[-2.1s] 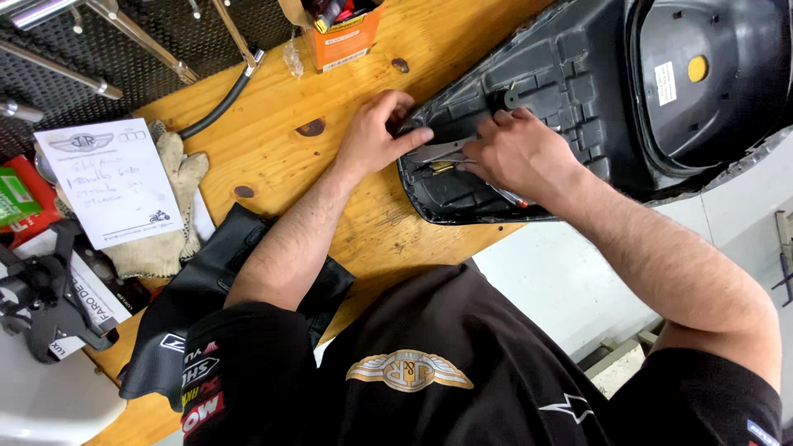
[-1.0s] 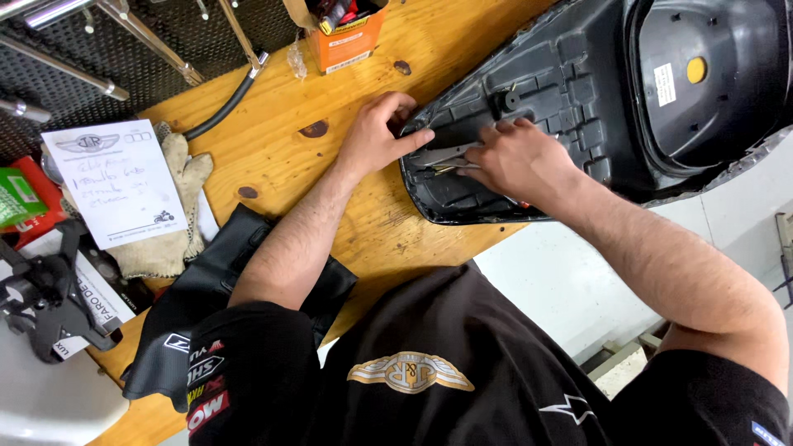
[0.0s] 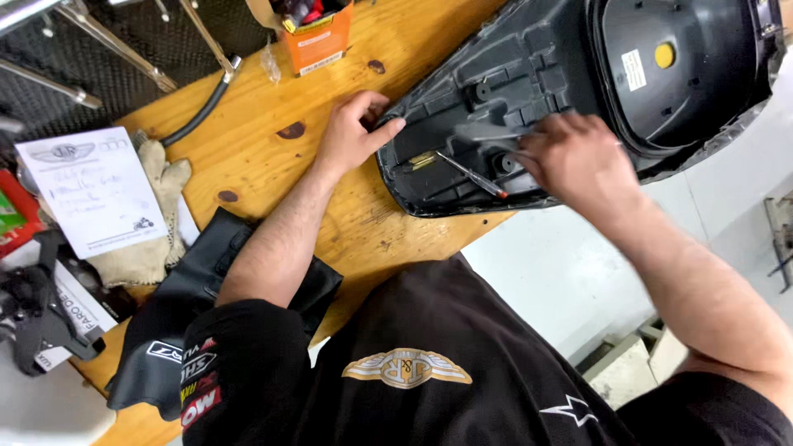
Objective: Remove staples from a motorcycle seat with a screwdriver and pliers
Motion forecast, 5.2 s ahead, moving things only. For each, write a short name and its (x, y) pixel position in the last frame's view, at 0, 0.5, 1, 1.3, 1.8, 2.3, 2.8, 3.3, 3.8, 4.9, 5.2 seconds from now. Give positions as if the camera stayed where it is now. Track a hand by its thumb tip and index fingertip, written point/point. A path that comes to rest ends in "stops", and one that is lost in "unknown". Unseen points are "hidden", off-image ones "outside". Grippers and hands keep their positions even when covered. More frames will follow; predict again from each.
left hand: (403, 125)/(388, 104) (388, 103)/(381, 111) (376, 157)/(372, 157) (364, 146)/(379, 157) (378, 157)/(381, 157) (385, 164)/(387, 169) (393, 183)/(390, 177) (389, 177)/(391, 178) (386, 160)/(389, 160) (383, 164)/(376, 161) (388, 140)/(389, 124)
right hand: (523, 163)/(529, 152) (525, 172)/(531, 159) (529, 157)/(537, 149) (526, 163)/(535, 156) (527, 165)/(532, 153) (531, 171)/(537, 156) (529, 171)/(537, 161) (528, 171)/(537, 163) (522, 172)/(539, 162) (503, 164)/(518, 152) (506, 157)/(519, 150)

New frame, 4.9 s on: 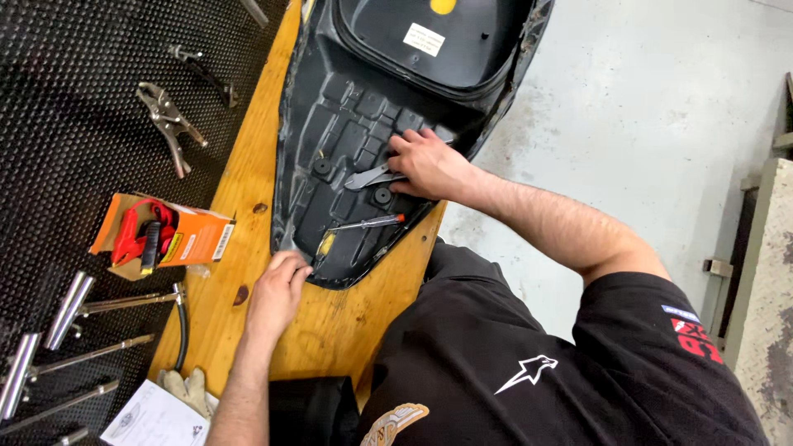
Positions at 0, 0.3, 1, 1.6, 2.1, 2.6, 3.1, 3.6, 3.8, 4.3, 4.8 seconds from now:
black motorcycle seat: (396, 105) (396, 105) (396, 105) (396, 105) (413, 117) (425, 94) (428, 87) (409, 151) (410, 158) (405, 179) (407, 172)
silver pliers: (384, 175) (375, 177) (442, 141) stops
clear-handled screwdriver with red cap: (369, 223) (369, 223) (340, 230) (360, 281) (515, 155) (537, 117) (536, 75) (453, 243) (437, 252) (423, 251) (416, 251)
left hand: (310, 270)/(305, 270) (295, 255)/(282, 248) (301, 236)/(284, 232) (307, 244)/(290, 228) (322, 267)/(314, 271) (335, 227)/(318, 229) (383, 209)/(339, 185) (415, 265)/(392, 231) (414, 261)/(393, 240) (414, 260)/(381, 247) (414, 258)/(378, 246)
right hand: (396, 191)/(400, 173) (377, 196)/(384, 181) (366, 235)/(353, 224) (366, 290)/(356, 273) (522, 175)/(511, 169) (514, 125)/(531, 106) (524, 81)/(537, 69) (466, 251)/(450, 228) (448, 261)/(440, 243) (447, 269)/(442, 267) (437, 261)/(439, 263)

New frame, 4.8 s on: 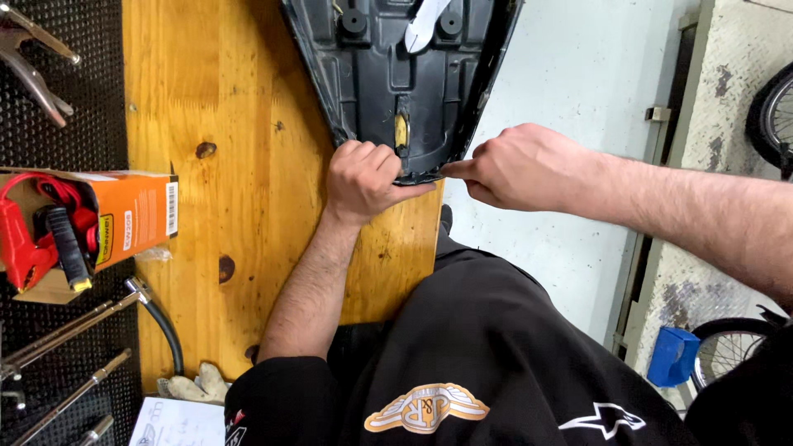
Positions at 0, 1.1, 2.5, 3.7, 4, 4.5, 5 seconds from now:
clear-handled screwdriver with red cap: (439, 173) (436, 175) (422, 179) stops
right hand: (470, 180)/(468, 181) (479, 197)/(450, 176) (457, 198)/(436, 184) (445, 212)/(428, 189) (450, 207)/(435, 190) (446, 211)/(428, 191) (443, 213)/(426, 190)

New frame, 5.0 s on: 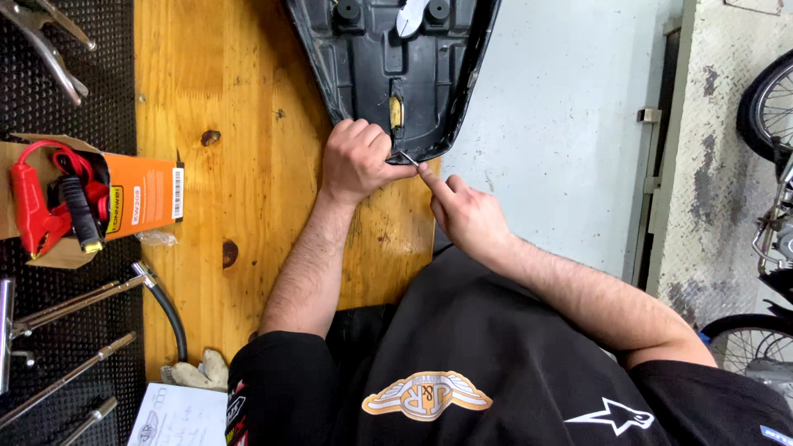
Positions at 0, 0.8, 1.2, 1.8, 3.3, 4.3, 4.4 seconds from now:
clear-handled screwdriver with red cap: (414, 162) (410, 163) (405, 157) (431, 163) (446, 147) stops
left hand: (428, 166)/(378, 159) (429, 179)/(375, 162) (405, 160)/(374, 161) (408, 136)/(381, 157) (437, 156)/(411, 155) (442, 170)/(414, 150) (437, 167)/(426, 146)
right hand: (440, 195)/(422, 173) (440, 182)/(425, 171) (434, 183)/(423, 171) (460, 186)/(439, 168) (483, 166)/(461, 153) (476, 159)/(481, 161) (476, 157)/(482, 160)

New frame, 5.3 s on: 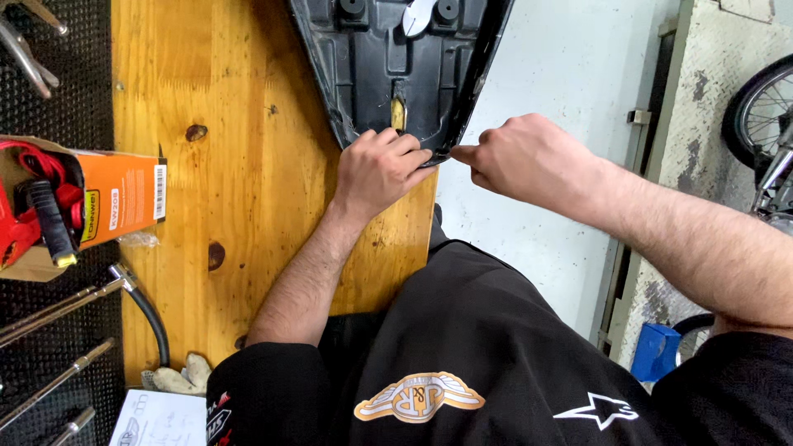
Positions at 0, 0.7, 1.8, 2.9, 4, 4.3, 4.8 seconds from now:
clear-handled screwdriver with red cap: (446, 155) (465, 155) (450, 153) (451, 156) (457, 145) (461, 154) (473, 107)
left hand: (433, 166)/(427, 155) (431, 163)/(424, 155) (433, 165)/(428, 155) (434, 168)/(428, 147) (439, 166)/(427, 153) (437, 156)/(425, 151) (457, 142)/(436, 138)
right hand: (481, 164)/(491, 168) (507, 167)/(466, 156) (482, 162)/(478, 167) (471, 178)/(461, 163) (486, 162)/(479, 161) (487, 168)/(472, 152) (518, 122)/(493, 114)

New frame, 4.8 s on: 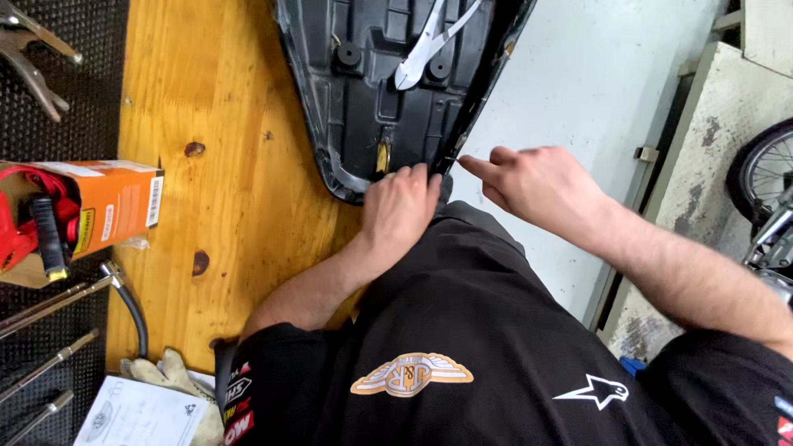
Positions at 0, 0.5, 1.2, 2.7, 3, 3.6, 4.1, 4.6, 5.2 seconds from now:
clear-handled screwdriver with red cap: (455, 160) (447, 168) hidden (462, 142) (459, 144) (454, 149) (464, 160) (466, 130) (458, 132)
left hand: (441, 183)/(424, 175) (451, 186)/(428, 176) (448, 182)/(433, 184) (439, 152)/(441, 155) (441, 152)/(443, 148) (442, 153)/(440, 154) (441, 153)/(439, 153) (459, 173)/(442, 151) (452, 168)/(442, 161)
right hand: (494, 180)/(472, 168) (487, 173)/(490, 182) (472, 174)/(465, 170) (491, 152)/(510, 156) (471, 133)/(490, 143) (493, 171)/(473, 157) (496, 173)/(475, 163) (498, 138)/(507, 141) (489, 128)/(503, 133)

